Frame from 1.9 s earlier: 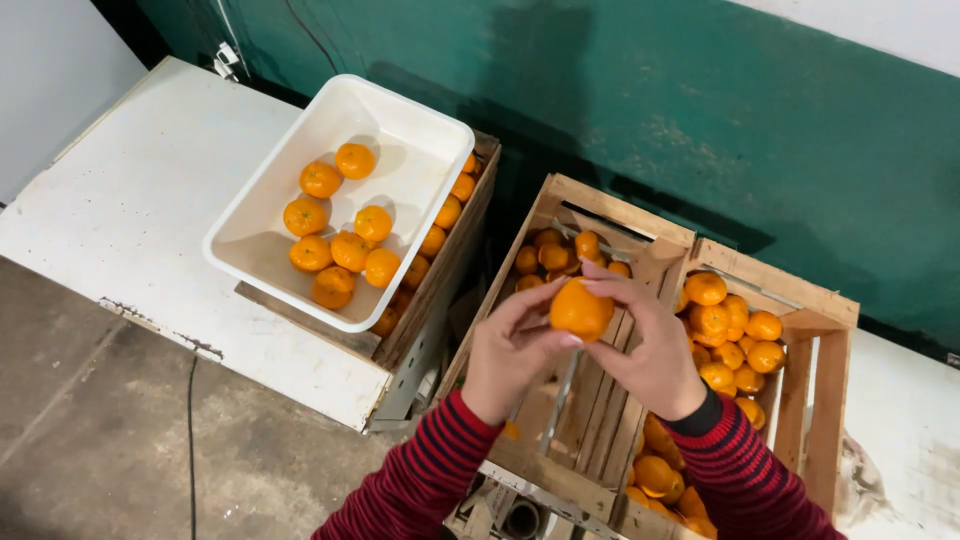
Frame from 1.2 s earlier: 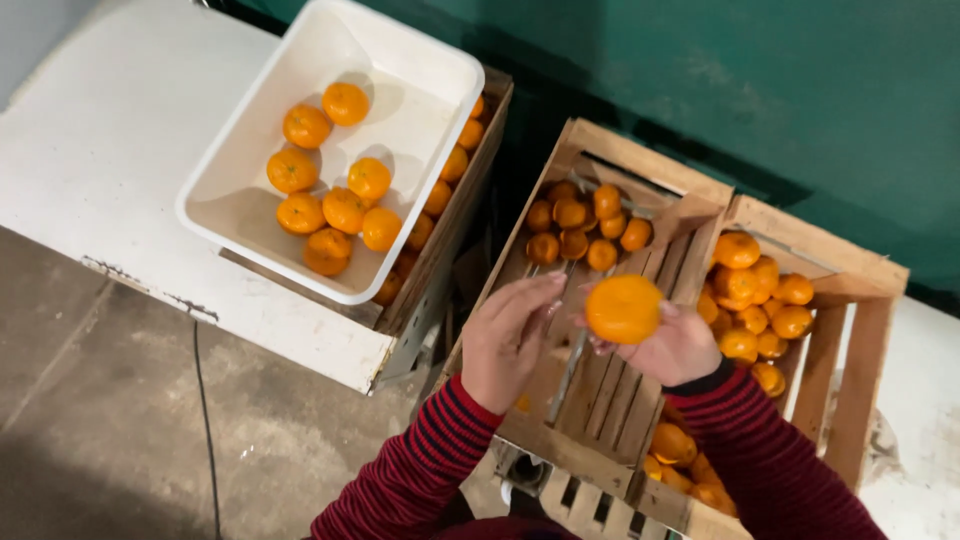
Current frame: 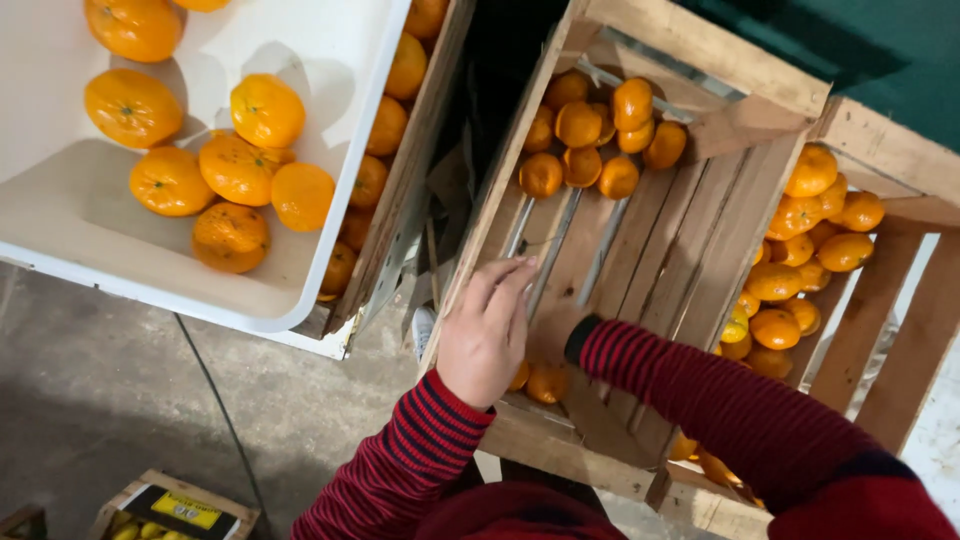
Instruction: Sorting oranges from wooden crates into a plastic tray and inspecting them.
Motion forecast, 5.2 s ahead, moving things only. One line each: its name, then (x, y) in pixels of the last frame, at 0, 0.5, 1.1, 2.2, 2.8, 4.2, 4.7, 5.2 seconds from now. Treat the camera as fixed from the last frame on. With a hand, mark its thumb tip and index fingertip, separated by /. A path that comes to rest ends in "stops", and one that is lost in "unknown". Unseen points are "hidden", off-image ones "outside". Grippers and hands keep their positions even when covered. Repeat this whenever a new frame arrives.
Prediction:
orange: (542, 174) (537, 176) (619, 281) (565, 297) (479, 320) hidden hidden hidden
orange: (579, 123) (579, 123) (579, 123) (579, 123) (579, 123) (581, 222) (640, 443) (632, 368)
left hand: (522, 294)/(532, 261) (517, 300)/(524, 275) (520, 301)/(539, 242) (577, 413)/(568, 337) (468, 274)/(436, 224) (543, 278)/(540, 218) (616, 492)/(609, 321) (613, 375)/(584, 290)
right hand: (548, 354)/(543, 345) (547, 197)/(531, 166) (592, 334)/(647, 229) (572, 340)/(563, 257) (460, 330)/(472, 270) (589, 260)/(624, 192) (631, 450)/(672, 447) (605, 346)/(620, 265)

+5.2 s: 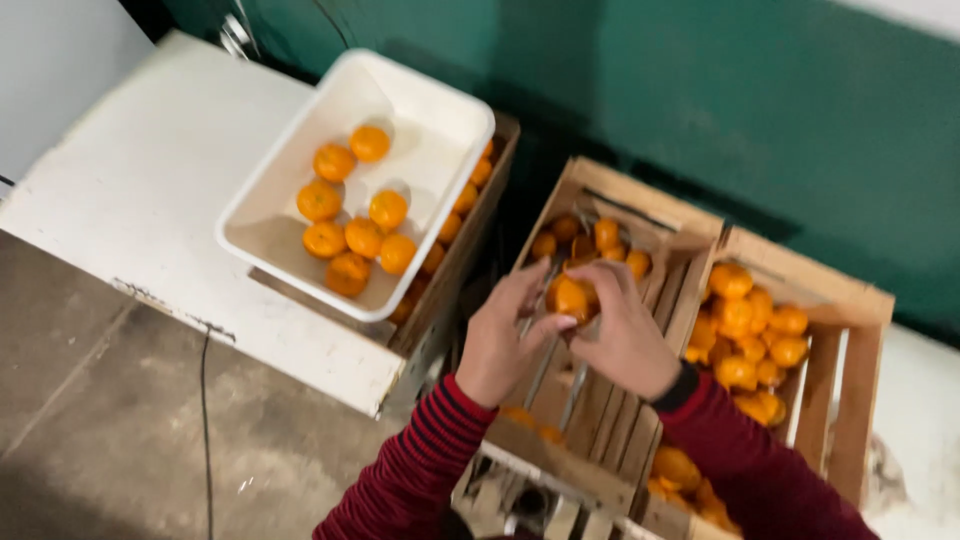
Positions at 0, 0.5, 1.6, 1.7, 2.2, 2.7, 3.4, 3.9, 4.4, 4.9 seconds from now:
orange: (571, 297) (521, 376) (525, 358) stops
orange: (571, 270) (571, 270) (569, 263) (568, 259) (578, 274) (576, 276) (546, 379) (550, 386) stops
orange: (606, 233) (606, 233) (606, 233) (606, 233) (606, 233) (606, 233) (606, 233) (606, 233) (612, 223) (577, 286)
left hand: (570, 327)/(549, 267) (533, 311)/(522, 276) (527, 307)/(534, 281) (526, 308)/(535, 281) (557, 285)/(542, 264) (566, 295)/(565, 281) (575, 292)/(558, 254) (568, 299)/(552, 264) (561, 293)/(549, 260) (563, 289)/(569, 286)
right hand: (571, 331)/(573, 270) (516, 399)/(514, 379) (579, 271)/(567, 253) (583, 270)/(573, 248) (597, 262)/(571, 298) (568, 317)/(564, 268) (550, 412)/(552, 362) (586, 335)/(592, 305) (610, 228)/(630, 217) (574, 320)/(593, 268)

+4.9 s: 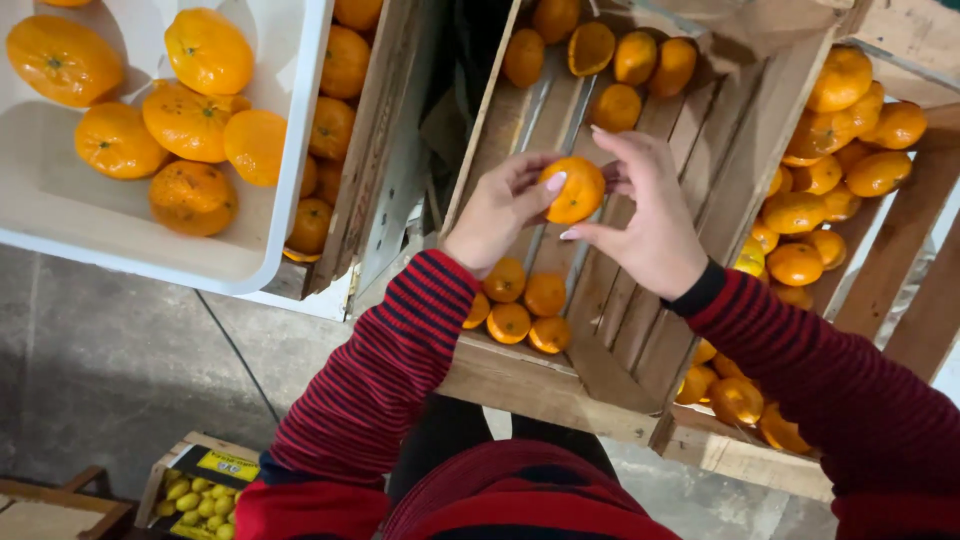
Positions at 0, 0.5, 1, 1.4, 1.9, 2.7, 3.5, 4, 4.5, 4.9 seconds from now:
orange: (571, 189) (592, 245) (611, 232) (612, 237) (603, 242) (574, 308) (582, 320) stops
orange: (617, 108) (617, 108) (617, 108) (617, 108) (617, 108) (617, 108) (601, 103) (592, 191) (584, 208) (582, 258)
left hand: (552, 174)/(562, 157) (582, 256)/(586, 200) (585, 246)/(595, 200) (598, 265)/(603, 176) (601, 268)/(612, 199) (571, 219)/(564, 180) (548, 196)/(542, 162) (555, 176)/(586, 176) (582, 223)/(584, 178) (564, 184)/(527, 155)
right hand: (570, 229)/(600, 140) (590, 288)/(584, 208) (625, 240)/(609, 192) (638, 225)/(613, 198) (620, 231)/(591, 209) (574, 319)/(584, 306) (601, 130)/(594, 102) (588, 231)/(576, 147) (586, 233)/(566, 183) (600, 249)/(585, 229)

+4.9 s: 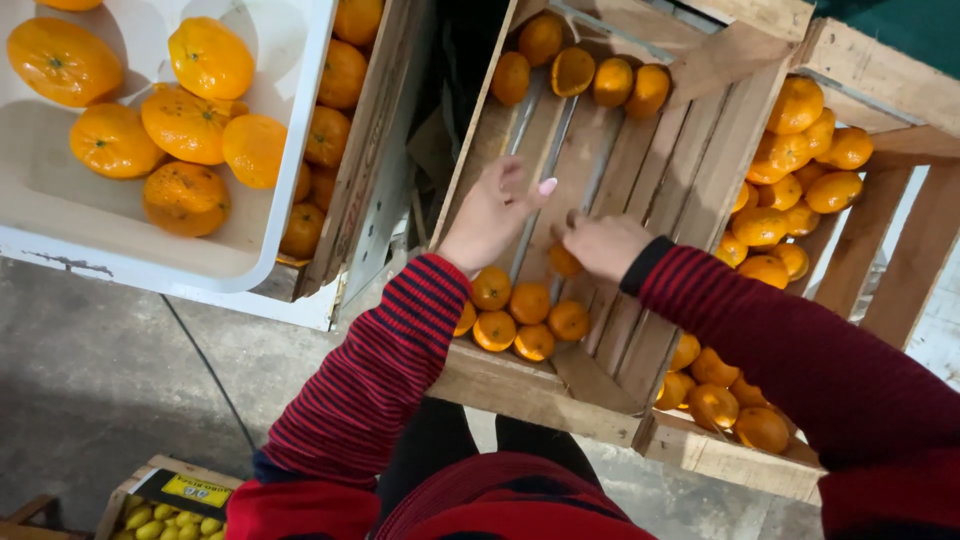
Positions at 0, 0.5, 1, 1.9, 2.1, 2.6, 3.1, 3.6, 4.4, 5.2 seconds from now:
orange: (566, 258) (573, 284) stops
orange: (612, 81) (612, 81) (612, 81) (556, 164) (555, 182) (521, 269) (534, 270) stops
orange: (646, 90) (646, 90) (646, 90) (646, 90) (646, 90) (646, 90) (646, 90) (646, 90) (600, 114) (557, 197)
left hand: (548, 188)/(513, 161) (541, 188)/(513, 158) (537, 190)/(510, 159) (526, 168)/(541, 152) (537, 189)/(551, 163) (530, 182)/(508, 150) (528, 184)/(508, 154) (528, 186)/(507, 157) (520, 180)/(511, 162) (540, 198)/(552, 168)
right hand: (583, 252)/(568, 233) (579, 293)/(570, 262) (607, 163)/(600, 129) (566, 208)/(567, 126) (557, 235)/(556, 146) (542, 254)/(512, 223) (554, 252)/(537, 246) (551, 249)/(545, 239) (614, 122)/(618, 74) (556, 241)/(559, 147)

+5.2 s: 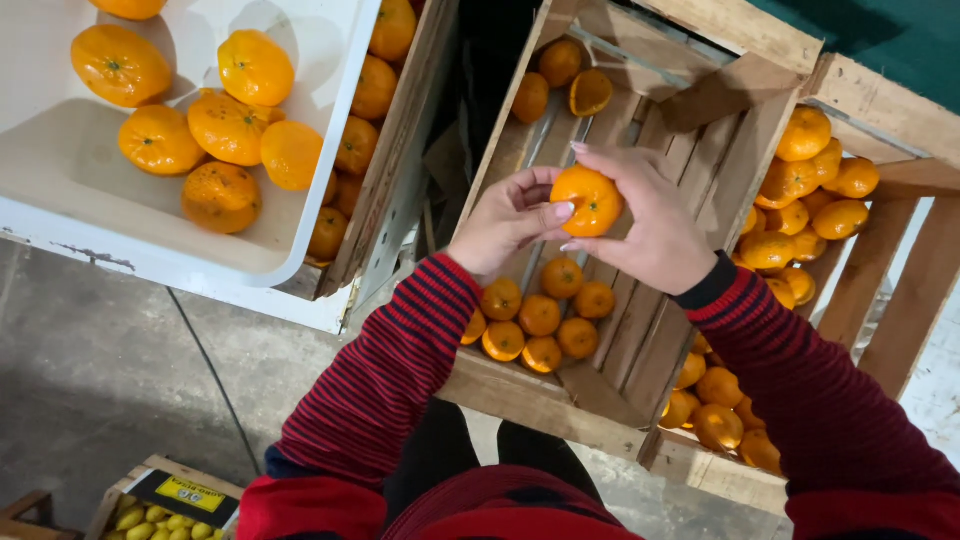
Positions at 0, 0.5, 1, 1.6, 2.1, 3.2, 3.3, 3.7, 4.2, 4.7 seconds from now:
orange: (586, 199) (542, 245) (520, 267) stops
orange: (590, 93) (590, 93) (590, 93) (578, 89) (578, 121) (485, 271) (485, 271) (486, 255) hidden hidden
orange: (559, 62) (559, 62) (559, 62) (559, 62) (559, 62) (559, 62) (559, 62) (559, 62) (545, 56) (569, 194)
left hand: (560, 205)/(571, 177) (558, 191)/(532, 148) (548, 193)/(543, 165) (546, 190)/(536, 166) (544, 177)/(546, 170) (507, 168)/(521, 135) (509, 170)/(522, 139) (509, 171)/(521, 143) (525, 175)/(545, 161) (542, 195)/(562, 184)
right hand: (574, 247)/(582, 156) (512, 246)/(498, 195) (530, 256)/(506, 236) (588, 117)/(606, 62) (585, 161)/(590, 114) (485, 274)/(485, 226) (488, 274)/(485, 232) (514, 173)/(518, 145) (535, 135)/(538, 84) (567, 249)/(568, 164)

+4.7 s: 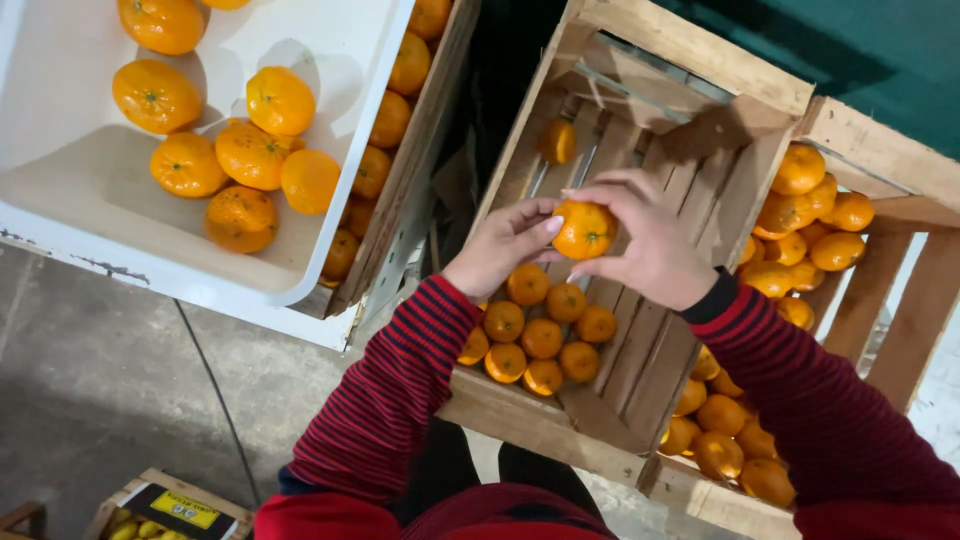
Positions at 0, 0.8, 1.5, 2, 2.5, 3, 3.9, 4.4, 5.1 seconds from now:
orange: (583, 228) (513, 214) (494, 227) (507, 233) stops
orange: (558, 141) (558, 141) (558, 141) (556, 150) (560, 227) (568, 238) (540, 242) (581, 269) (581, 269)
left hand: (550, 218)/(569, 207) (520, 202)/(504, 174) (513, 197)/(496, 165) (528, 200)/(518, 171) (542, 216)/(547, 175) (562, 234)/(558, 199) (560, 219)/(541, 178) (696, 357)/(705, 311) (707, 320)/(718, 285)
right hand: (574, 271)/(576, 190) (502, 228)/(513, 178) (506, 235)/(493, 209) (566, 163)/(557, 130) (564, 254)/(582, 170) (560, 263)/(576, 192) (535, 257)/(531, 212) (815, 369)/(821, 325) (736, 356)/(734, 305)

